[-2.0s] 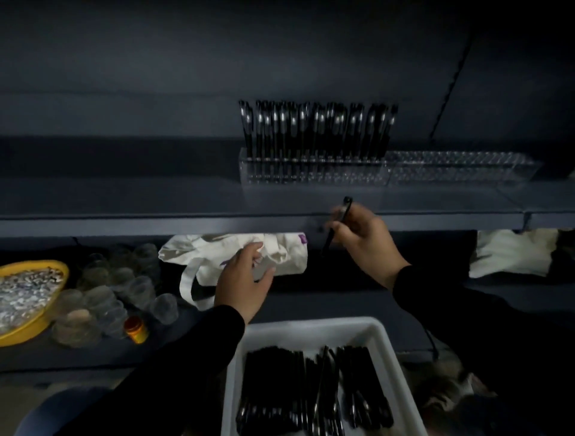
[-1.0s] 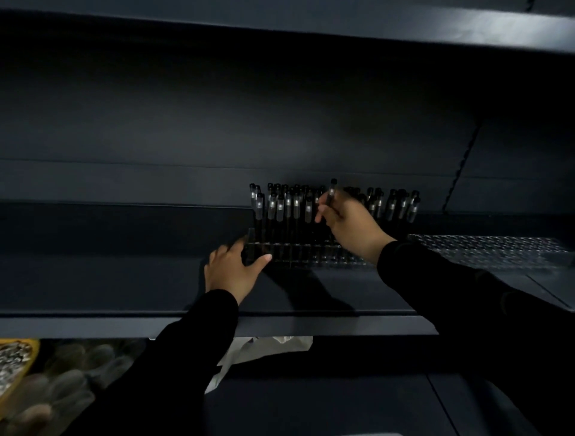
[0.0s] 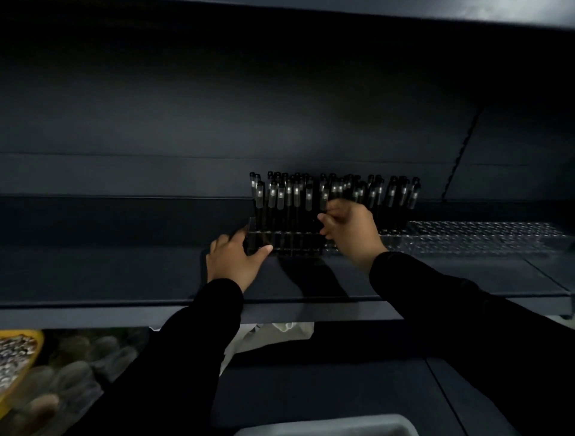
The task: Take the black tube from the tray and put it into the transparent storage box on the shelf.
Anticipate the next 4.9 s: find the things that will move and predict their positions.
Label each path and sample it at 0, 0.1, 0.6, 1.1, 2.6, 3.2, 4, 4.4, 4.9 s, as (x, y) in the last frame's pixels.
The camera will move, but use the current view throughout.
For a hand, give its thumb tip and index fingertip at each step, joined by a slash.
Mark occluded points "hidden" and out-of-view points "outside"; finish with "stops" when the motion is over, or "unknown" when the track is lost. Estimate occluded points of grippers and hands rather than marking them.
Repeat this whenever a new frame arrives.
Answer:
black pen: hidden hidden hidden outside (356, 173) (334, 204) hidden hidden hidden
left hand: (267, 242)/(246, 231) (268, 244)/(246, 233) outside/(226, 416) outside (270, 239)/(240, 228) (269, 242)/(259, 239) (276, 370)/(261, 332) outside outside
right hand: (322, 213)/(323, 207) (328, 216)/(329, 209) (376, 420)/(373, 406) outside (349, 168)/(352, 174) (332, 206)/(338, 189) (368, 351)/(372, 340) outside outside

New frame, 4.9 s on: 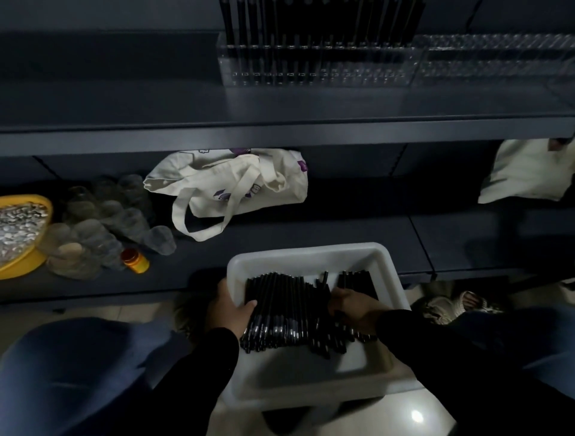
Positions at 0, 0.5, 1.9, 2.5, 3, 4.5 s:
black pen: (335, 306) (345, 227) (326, 1) hidden hidden hidden
black pen: hidden hidden hidden hidden (341, 301) outside
left hand: (252, 301)/(231, 281) (253, 262)/(224, 228) (254, 75)/(209, 44) (250, 273)/(226, 241) (252, 302)/(231, 280) (256, 52)/(213, 18)
right hand: (337, 309)/(331, 314) (340, 220)/(347, 214) (326, 6)/(342, 1) (339, 260)/(337, 250) (343, 308)/(332, 295) outside

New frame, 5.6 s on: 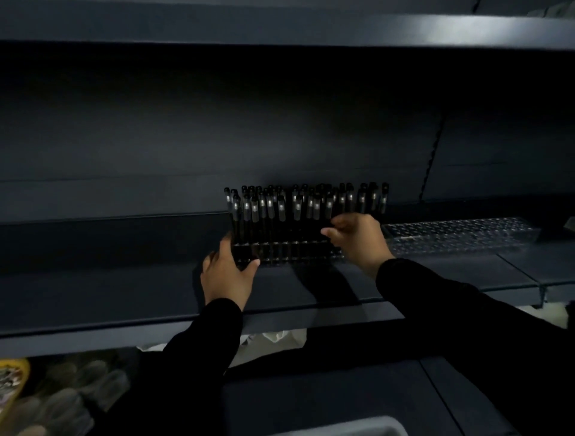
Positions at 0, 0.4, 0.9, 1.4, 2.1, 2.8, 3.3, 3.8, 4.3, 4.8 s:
black pen: hidden hidden hidden outside (351, 399) (349, 183) (340, 212) (335, 215) hidden hidden
left hand: (255, 256)/(226, 230) (286, 397)/(267, 350) outside outside outside/(231, 429) (253, 252)/(226, 230) (252, 258)/(229, 234) (250, 261)/(228, 235) outside/(256, 390) outside
right hand: (323, 229)/(329, 227) (362, 362)/(368, 348) outside outside (346, 403)/(344, 397) (340, 194)/(346, 193) (333, 222)/(345, 228) (333, 248)/(342, 235) (356, 431)/(353, 408) outside

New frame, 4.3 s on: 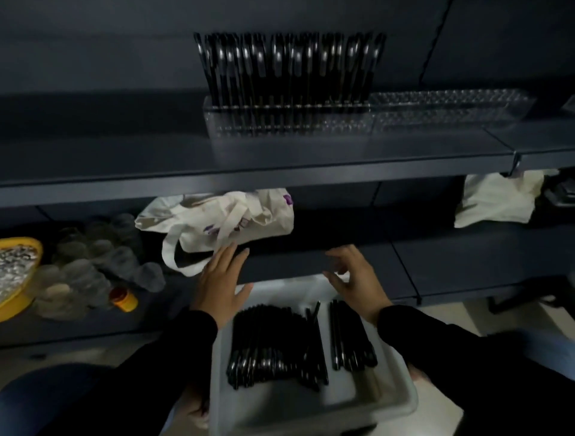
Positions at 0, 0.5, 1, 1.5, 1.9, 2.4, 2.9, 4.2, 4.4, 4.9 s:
black pen: hidden (312, 325) (316, 274) (356, 72) (365, 31) (354, 42) (335, 72) hidden hidden hidden
left hand: (252, 277)/(243, 245) (233, 325)/(206, 293) (241, 298)/(223, 268) (222, 138)/(197, 108) (233, 122)/(204, 97) (230, 124)/(206, 99) (226, 128)/(201, 98) (238, 335)/(212, 310) (237, 334)/(213, 312) (237, 335)/(213, 316)
right hand: (326, 271)/(326, 255) (309, 333)/(301, 328) (313, 280)/(316, 277) (355, 58)/(365, 59) (355, 38)/(362, 50) (345, 47)/(345, 59) (325, 86)/(343, 90) (316, 350)/(308, 356) (304, 352)/(300, 349) (306, 346)/(292, 341)

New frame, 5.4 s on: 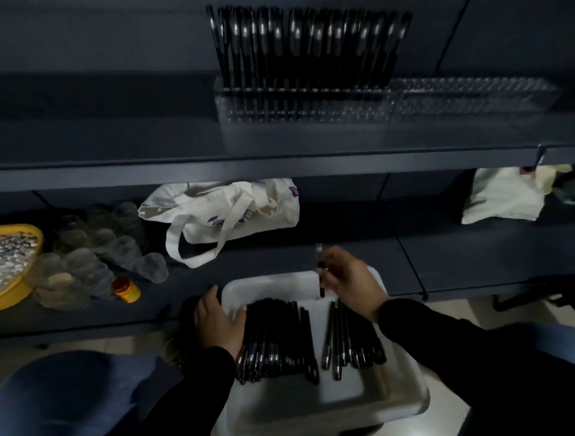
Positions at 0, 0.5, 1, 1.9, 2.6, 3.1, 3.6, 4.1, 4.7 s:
black pen: (321, 270) (375, 79) (393, 16) (367, 59) hidden hidden hidden hidden hidden
black pen: hidden hidden hidden hidden hidden (315, 325) (319, 305) (389, 160) (415, 2)
left hand: (240, 307)/(212, 285) (239, 116)/(216, 89) (248, 109)/(220, 80) (241, 108)/(217, 79) (238, 320)/(214, 300) (232, 326)/(225, 309) (246, 308)/(219, 286) (256, 205)/(239, 186) (247, 113)/(217, 79)
right hand: (319, 269)/(317, 265) (373, 59)/(370, 56) (383, 18)/(381, 20) (355, 70)/(364, 71) (324, 305)/(316, 300) (309, 340)/(299, 337) (324, 303)/(316, 304) (375, 159)/(382, 159) (408, 10)/(393, 27)

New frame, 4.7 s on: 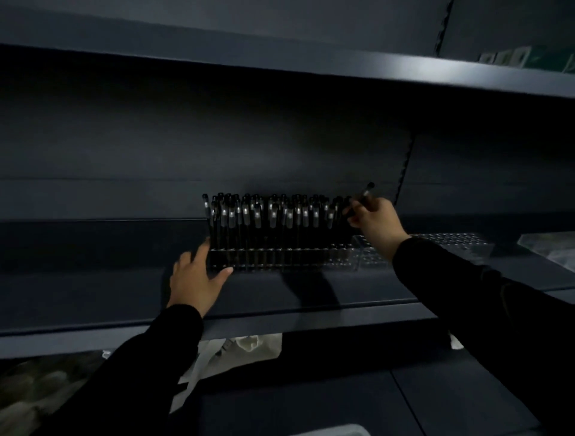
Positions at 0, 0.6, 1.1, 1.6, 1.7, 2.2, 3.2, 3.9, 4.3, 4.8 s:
black pen: (358, 203) (334, 228) (329, 230) hidden hidden hidden hidden hidden hidden hidden
black pen: hidden hidden hidden hidden hidden outside (350, 266) (347, 227) stops
left hand: (229, 266)/(205, 237) (223, 264)/(201, 238) (214, 329)/(190, 298) outside outside outside (238, 342)/(216, 307) (227, 269)/(206, 242) stops
right hand: (356, 200)/(347, 208) (338, 227)/(334, 236) (355, 291)/(346, 286) outside outside outside (349, 254)/(355, 253) (345, 226)/(349, 225) stops

